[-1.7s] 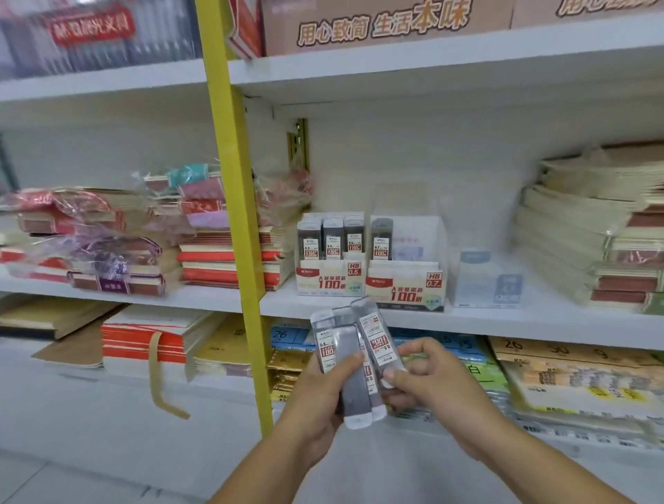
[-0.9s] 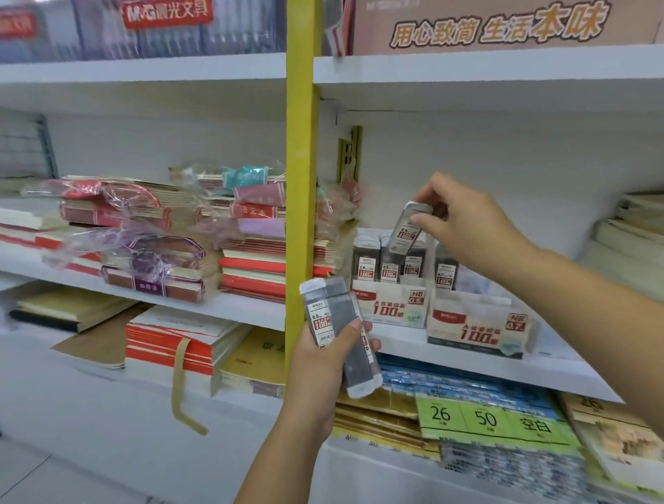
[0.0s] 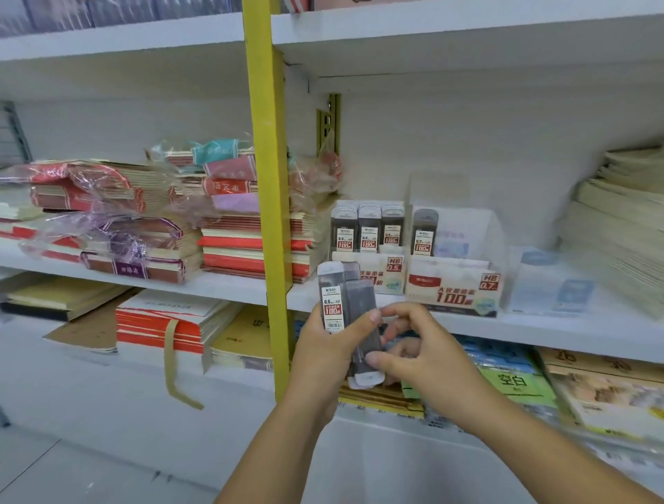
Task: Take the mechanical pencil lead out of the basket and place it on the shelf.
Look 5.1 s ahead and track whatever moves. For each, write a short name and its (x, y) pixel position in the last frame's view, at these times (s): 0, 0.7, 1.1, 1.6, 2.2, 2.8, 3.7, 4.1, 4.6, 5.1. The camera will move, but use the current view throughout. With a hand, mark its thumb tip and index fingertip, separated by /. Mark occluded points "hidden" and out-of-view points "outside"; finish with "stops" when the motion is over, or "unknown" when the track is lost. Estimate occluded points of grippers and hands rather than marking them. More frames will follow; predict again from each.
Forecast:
pencil lead case: (363, 333) (403, 346) (415, 342) (408, 296) (370, 232) stops
pencil lead case: hidden (357, 345) (354, 358) (336, 337) (317, 312) (368, 349) (379, 348) (422, 208) (389, 231) (387, 227)
pencil lead case: (332, 308) (325, 315) (328, 320) (308, 304) (293, 289) (347, 315) (303, 315) (319, 278) (316, 274) (325, 276)
left hand: (375, 311)/(362, 293) (368, 316)/(360, 302) (366, 326)/(359, 313) (346, 305)/(341, 295) (327, 285)/(322, 278) (391, 326)/(389, 308) (345, 312)/(337, 307) (347, 268)/(346, 271) (344, 276)/(344, 265) (361, 280)/(356, 267)
right hand: (364, 354)/(375, 313) (394, 372)/(390, 338) (417, 320)/(406, 327) (439, 274)/(419, 271) (362, 215)/(357, 202) (382, 312)/(377, 316) (390, 371)/(376, 347) (437, 199)/(459, 179) (385, 213)/(389, 207) (358, 242)/(349, 223)

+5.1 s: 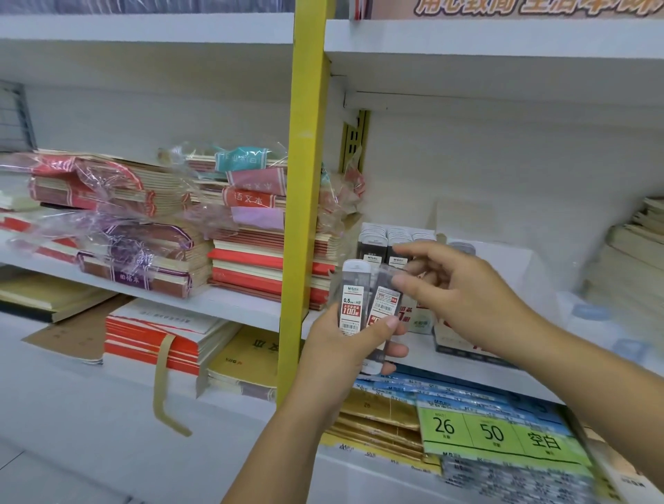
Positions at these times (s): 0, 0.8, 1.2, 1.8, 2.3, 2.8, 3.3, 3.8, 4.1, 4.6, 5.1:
pencil lead case: (383, 309) (416, 338) (445, 243) (423, 266) (425, 265) hidden hidden hidden hidden hidden hidden
pencil lead case: hidden (352, 296) (353, 305) (357, 305) (360, 307) (374, 314) (415, 290) (441, 239) (424, 266) hidden hidden
pencil lead case: (352, 308) (328, 299) (334, 309) (338, 310) (342, 311) (352, 313) (354, 317) (355, 303) (358, 298) (391, 294) (435, 257)
left hand: (392, 316)/(388, 301) (370, 304)/(360, 302) (370, 312)/(361, 307) (372, 316)/(364, 305) (376, 319)/(367, 304) (391, 326)/(383, 307) (394, 321)/(382, 313) (362, 308)/(369, 308) (363, 306)/(370, 299) (392, 305)/(398, 294) (390, 321)/(377, 269)
right hand: (395, 275)/(385, 252) (398, 322)/(384, 270) (447, 235)/(461, 196) (424, 241)/(421, 235) (426, 237)/(419, 228) (401, 258)/(388, 237) (440, 263)/(438, 248) (450, 212)/(452, 200) (427, 241)/(427, 237) (405, 255)/(396, 241) (443, 236)/(441, 222)

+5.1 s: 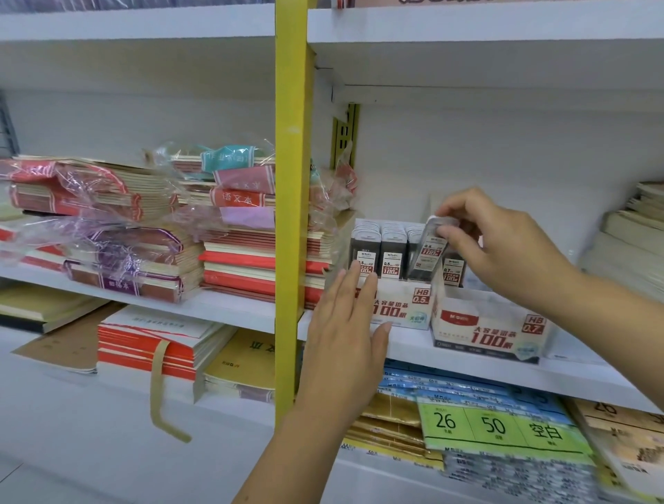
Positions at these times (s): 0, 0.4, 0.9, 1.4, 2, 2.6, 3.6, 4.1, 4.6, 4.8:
pencil lead case: (430, 250) (419, 260) stops
left hand: (386, 317)/(371, 265) (388, 321)/(373, 265) outside outside outside outside outside outside outside outside
right hand: (437, 229)/(435, 215) (425, 236)/(419, 223) outside outside outside outside outside outside outside outside

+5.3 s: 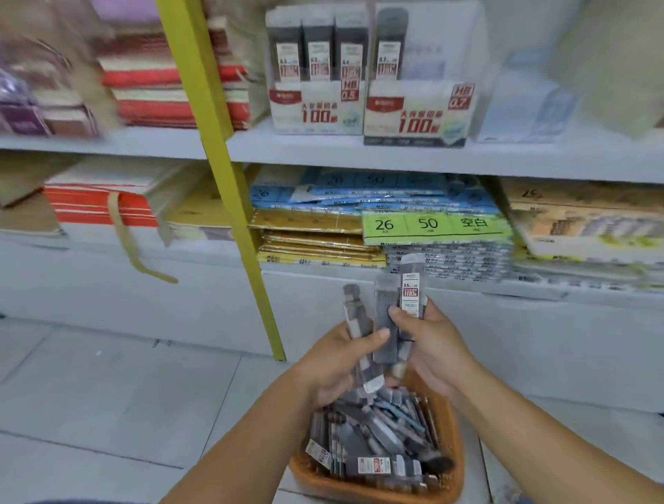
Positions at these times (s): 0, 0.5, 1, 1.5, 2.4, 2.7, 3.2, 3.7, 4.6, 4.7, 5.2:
pencil lead case: (411, 295) (431, 200) (392, 183) outside outside (290, 8) hidden hidden hidden hidden hidden
pencil lead case: hidden hidden hidden hidden (281, 85) (305, 84) outside (279, 54) (280, 48) stops
pencil lead case: hidden hidden hidden hidden (268, 127) (271, 122) (258, 114) (255, 111) (312, 49) outside (403, 29)
pencil lead case: (359, 327) (339, 238) (300, 187) (211, 123) (222, 127) (226, 127) (212, 119) (204, 119) (231, 118) (228, 115) (269, 94)
left hand: (389, 334)/(397, 329) (378, 247)/(372, 235) (347, 178)/(348, 175) (263, 111)/(255, 109) (268, 114)/(284, 104) (279, 127)/(279, 111) (261, 108)/(271, 111) (252, 106)/(262, 117) (272, 105)/(273, 111) (268, 103)/(267, 104) (304, 90)/(321, 83)
right hand: (388, 310)/(386, 298) (424, 194)/(408, 184) (381, 190)/(407, 105) outside (286, 37)/(259, 13) (310, 23)/(303, 7) outside (278, 12)/outside outside outside outside

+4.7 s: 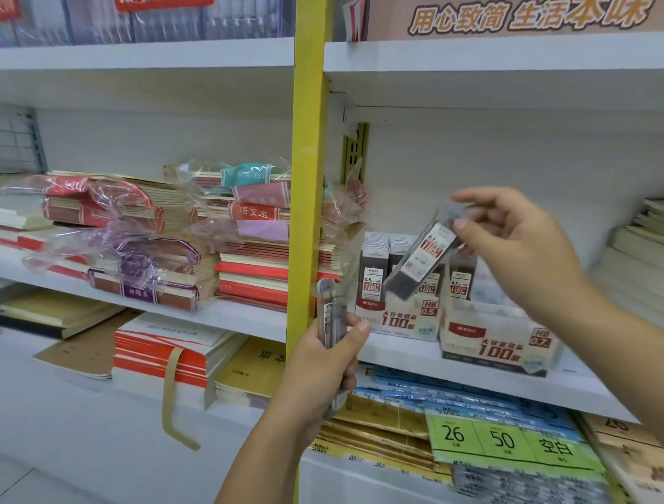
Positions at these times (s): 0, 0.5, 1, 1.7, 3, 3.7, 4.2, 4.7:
pencil lead case: (426, 253) (472, 265) (461, 277) stops
pencil lead case: hidden (393, 341) (415, 347) (459, 355) (402, 274) stops
pencil lead case: hidden hidden (400, 339) (402, 361) (341, 343) (397, 362) (448, 366) (452, 387)
pencil lead case: (329, 327) (367, 317) (379, 325) (387, 341) (318, 315) (362, 324) (366, 351) (362, 338)
left hand: (365, 322)/(365, 324) (402, 320)/(415, 312) (418, 328)/(430, 317) (455, 378)/(437, 342) (338, 310)/(346, 300) (405, 332)/(405, 312) (418, 371)/(402, 353) (418, 355)/(401, 342)
right hand: (454, 222)/(450, 198) (487, 239)/(488, 226) (476, 258)/(462, 246) (484, 339)/(485, 323) (400, 254)/(400, 236) (396, 311)/(382, 297) (471, 345)/(462, 348) (434, 380)/(437, 356)

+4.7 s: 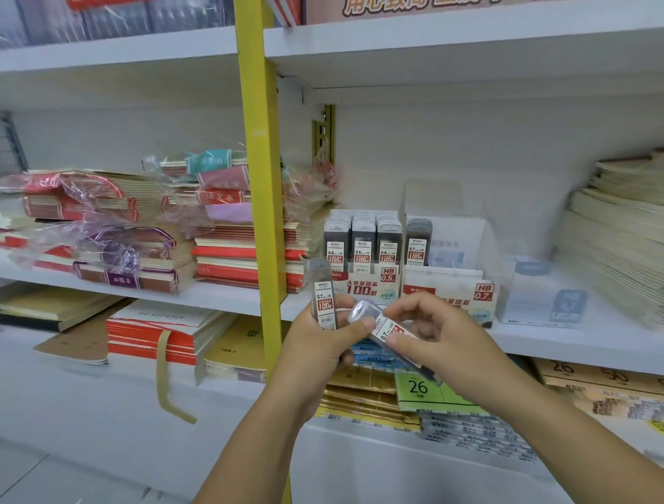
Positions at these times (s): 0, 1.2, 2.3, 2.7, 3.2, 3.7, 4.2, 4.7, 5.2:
pencil lead case: (394, 337) (441, 246) (454, 211) hidden hidden hidden hidden hidden hidden
pencil lead case: (324, 304) (365, 290) (447, 243) stops
bunch of pencil lead cases: hidden hidden hidden hidden hidden outside outside outside (447, 500)
left hand: (370, 314)/(358, 305) (376, 295)/(384, 291) unknown
right hand: (381, 333)/(380, 310) (440, 228)/(436, 209) (452, 213)/(449, 207) (459, 212)/(448, 198) outside outside outside outside (440, 497)/(438, 482)

